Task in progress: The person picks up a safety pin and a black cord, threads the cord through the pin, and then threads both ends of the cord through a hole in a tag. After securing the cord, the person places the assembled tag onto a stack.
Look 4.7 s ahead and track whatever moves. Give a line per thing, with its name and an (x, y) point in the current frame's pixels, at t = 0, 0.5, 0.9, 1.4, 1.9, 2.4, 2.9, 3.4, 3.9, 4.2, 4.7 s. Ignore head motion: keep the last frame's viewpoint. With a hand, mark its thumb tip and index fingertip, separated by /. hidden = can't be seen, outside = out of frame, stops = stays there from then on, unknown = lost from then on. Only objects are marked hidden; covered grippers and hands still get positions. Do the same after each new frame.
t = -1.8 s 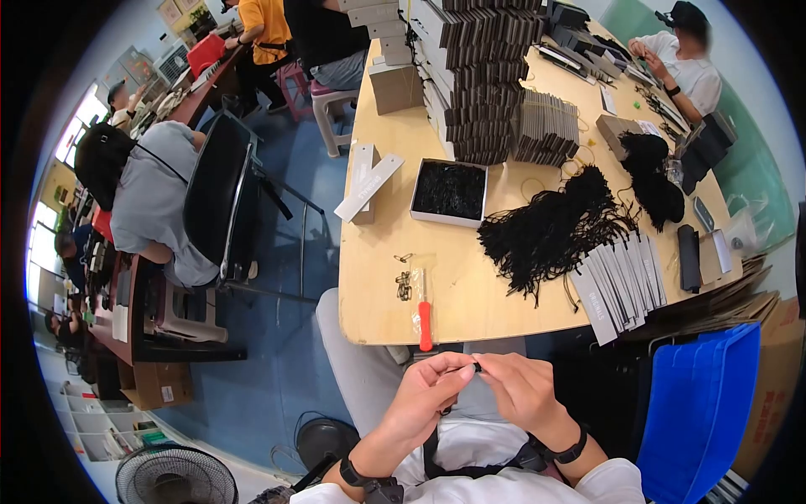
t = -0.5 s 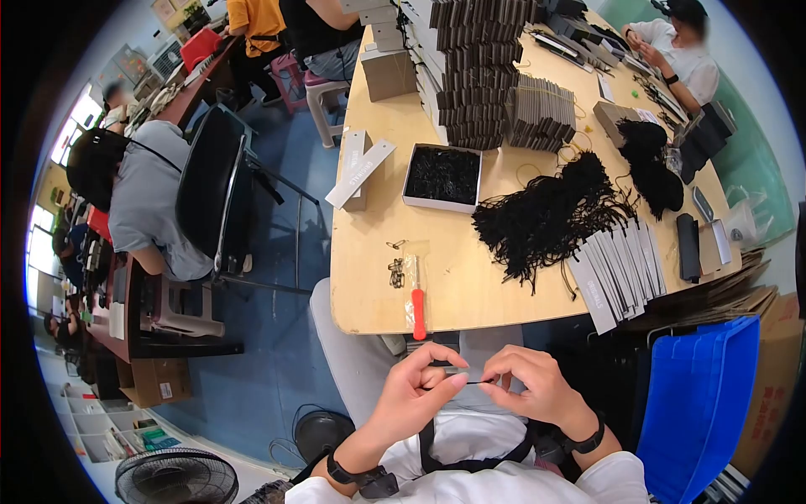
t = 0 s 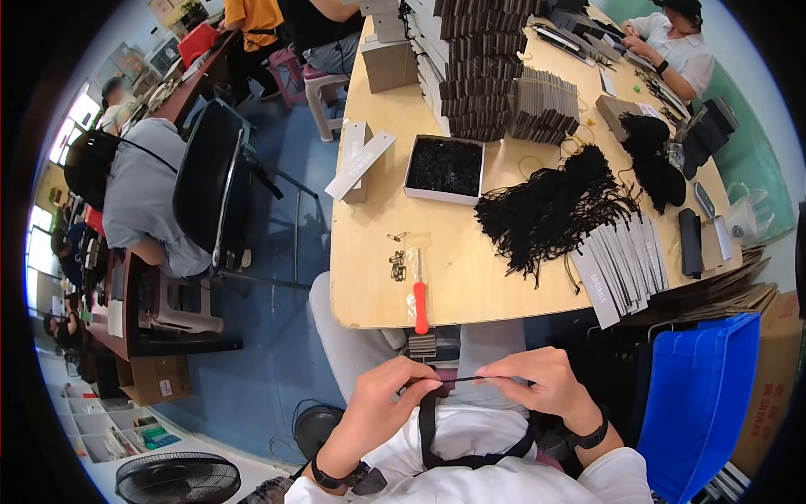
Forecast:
black cord: (463, 379) (461, 379) (462, 383) (500, 373) (520, 375) (518, 368) (514, 366) (498, 383) (484, 405) (476, 400) (461, 396)
left hand: (435, 382)/(428, 381) (430, 377)/(421, 377) (416, 379)/(407, 381) (457, 404)/(467, 372) (499, 376)/(504, 366) (475, 379)/(491, 368) (463, 374)/(460, 343) (427, 370)/(429, 369) (408, 408)/(426, 400) (398, 387)/(415, 357) (386, 383)/(375, 346)
right hand: (492, 380)/(488, 373) (487, 380)/(489, 374) (488, 385)/(489, 376) (504, 389)/(505, 379) (546, 378)/(546, 371) (561, 361)/(562, 356) (563, 356)/(564, 354) (535, 388)/(537, 380) (525, 396)/(525, 389) (521, 402)/(521, 398) (512, 399)/(512, 397)

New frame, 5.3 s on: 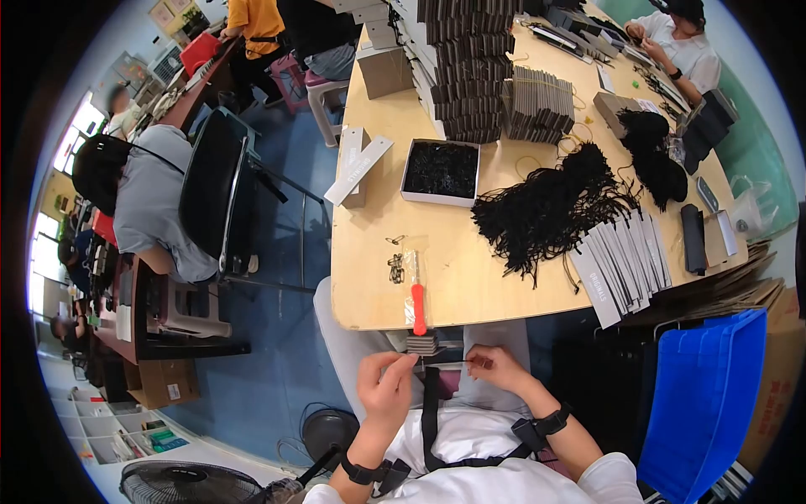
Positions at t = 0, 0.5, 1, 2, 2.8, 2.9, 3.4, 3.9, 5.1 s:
black cord: (447, 363) (450, 364) (450, 364) (478, 390) (454, 338) (472, 316) hidden hidden hidden
gray paper tag: (447, 367) (445, 355) (447, 359) (479, 371) (491, 375) (513, 356) (588, 273) (597, 298) (597, 298)
left hand: (407, 361)/(411, 359) (416, 374)/(411, 372) (426, 378)/(417, 374) (476, 405)/(478, 396) (411, 344)/(425, 303) (416, 333)/(430, 284) (414, 297)/(401, 262) (380, 287)/(372, 257) (405, 288)/(395, 284)
right hand: (468, 370)/(467, 364) (469, 366)/(468, 363) (467, 366)/(468, 364) (484, 392)/(488, 375) (477, 397)/(481, 348) (498, 379)/(515, 330) (591, 278)/(609, 249) (498, 257)/(504, 254) (443, 269)/(441, 254)

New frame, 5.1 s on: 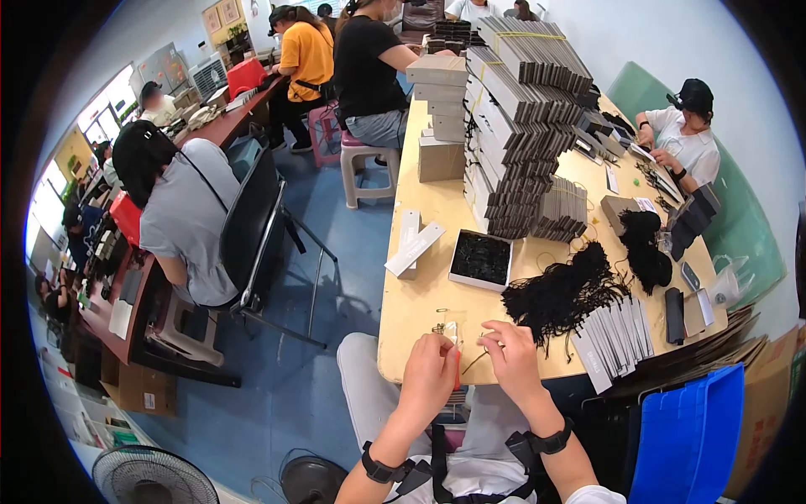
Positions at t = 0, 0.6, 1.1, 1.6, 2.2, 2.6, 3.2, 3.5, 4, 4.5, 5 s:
black cord: (475, 362) (470, 360) (474, 362) (523, 359) (506, 384) (554, 406) (544, 407) (549, 401) stops
left hand: (455, 350)/(448, 346) (464, 360)/(458, 356) (467, 362)/(466, 361) (452, 366)/(449, 365) (494, 372)/(497, 369) (550, 416)/(550, 410) (537, 403)/(538, 397) (536, 406)/(539, 399) (540, 405)/(540, 401) (546, 399)/(546, 396) (550, 399)/(549, 398)
right hand: (488, 337)/(488, 326) (476, 350)/(475, 339) (477, 355)/(476, 353) (536, 336)/(533, 335) (514, 401)/(527, 392) (557, 396)/(552, 390) (551, 410)/(553, 404) (553, 406)/(561, 401) (553, 412)/(557, 400) (559, 403)/(559, 398) (557, 402)/(558, 398)

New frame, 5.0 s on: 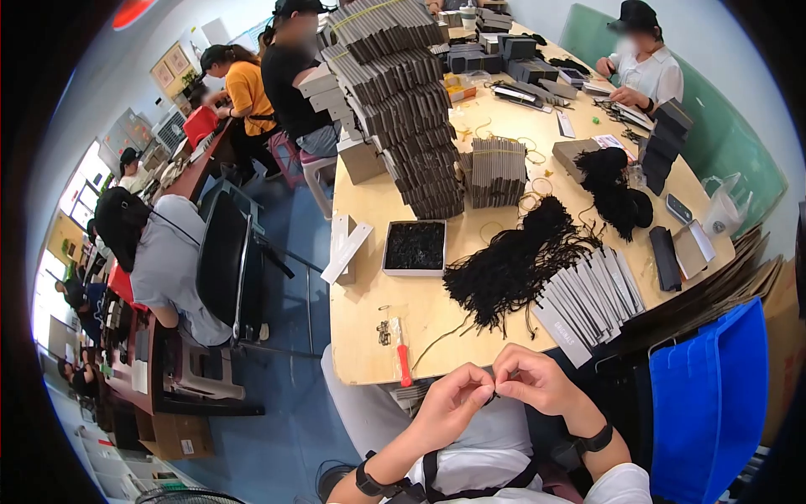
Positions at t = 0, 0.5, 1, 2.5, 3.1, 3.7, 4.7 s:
black cord: (491, 396) (478, 338) (469, 334) (459, 370) (453, 380) (448, 382) (446, 384)
left hand: (489, 390)/(491, 388) (473, 338)/(471, 338) (459, 327)/(455, 321) (459, 378)/(461, 370) (449, 389)/(451, 380) stops
right hand: (497, 393)/(498, 389) (481, 338)/(486, 334) (478, 331)/(479, 327) (471, 368)/(468, 364) (464, 373)/(470, 363) (472, 390)/(464, 370) (470, 387)/(469, 376)

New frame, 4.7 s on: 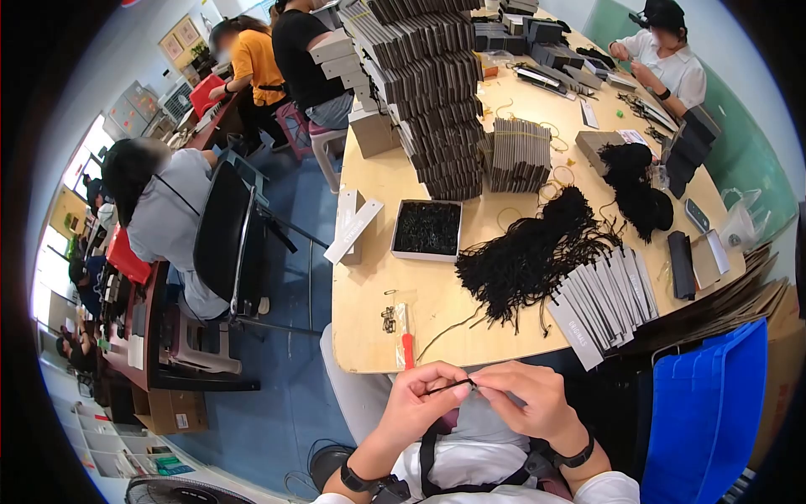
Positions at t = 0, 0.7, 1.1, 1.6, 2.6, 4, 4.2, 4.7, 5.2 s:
black cord: (456, 384) (462, 369) (467, 373) (468, 370) (468, 384) (479, 391) stops
left hand: (465, 388)/(466, 380) (468, 365)/(462, 362) (472, 370)/(468, 365) (477, 373)/(475, 366) (479, 384)/(477, 375) (484, 390)/(486, 387) (487, 393)/(491, 391) stops
right hand: (482, 389)/(482, 378) (485, 362)/(492, 357) (491, 365)/(495, 359) (490, 371)/(496, 363) (504, 377)/(504, 366) (494, 393)/(501, 378) (494, 401)/(505, 383) (507, 392)/(509, 384) (507, 392)/(505, 384)

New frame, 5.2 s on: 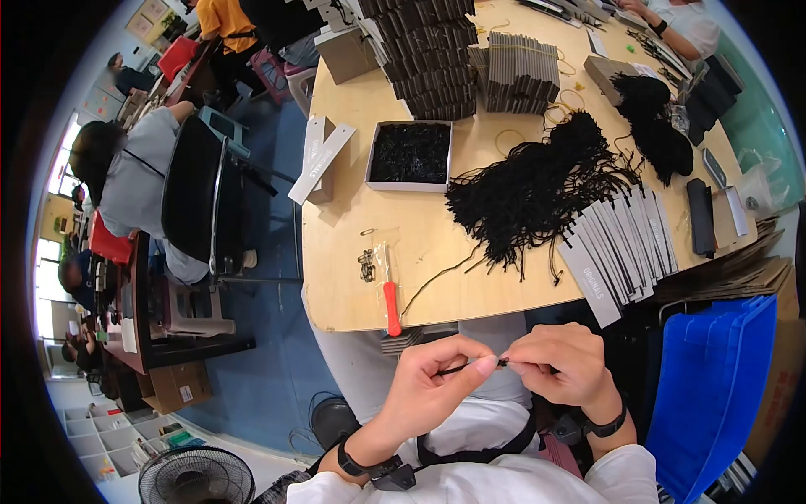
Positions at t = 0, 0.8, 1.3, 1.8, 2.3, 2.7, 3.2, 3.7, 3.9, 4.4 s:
black cord: (484, 364) (487, 355) (493, 365) (495, 388) (481, 385) (494, 394) (450, 416) (464, 379) (444, 387) (426, 363)
left hand: (487, 365)/(490, 365) (484, 358)/(491, 353) (479, 362)/(475, 349) (469, 392)/(476, 382) (436, 359)/(428, 359) (427, 364)/(439, 376) (378, 386)/(398, 391) (389, 360)/(408, 364) (373, 384)/(380, 378) (334, 356)/(346, 365)
right hand: (514, 362)/(512, 354) (516, 352)/(513, 342) (507, 368)/(509, 359) (521, 385)/(517, 375) (518, 383)/(517, 375) (527, 397)/(527, 390) (487, 426)/(484, 416) (504, 380)/(503, 381) (487, 387)/(487, 383) (481, 362)/(481, 361)

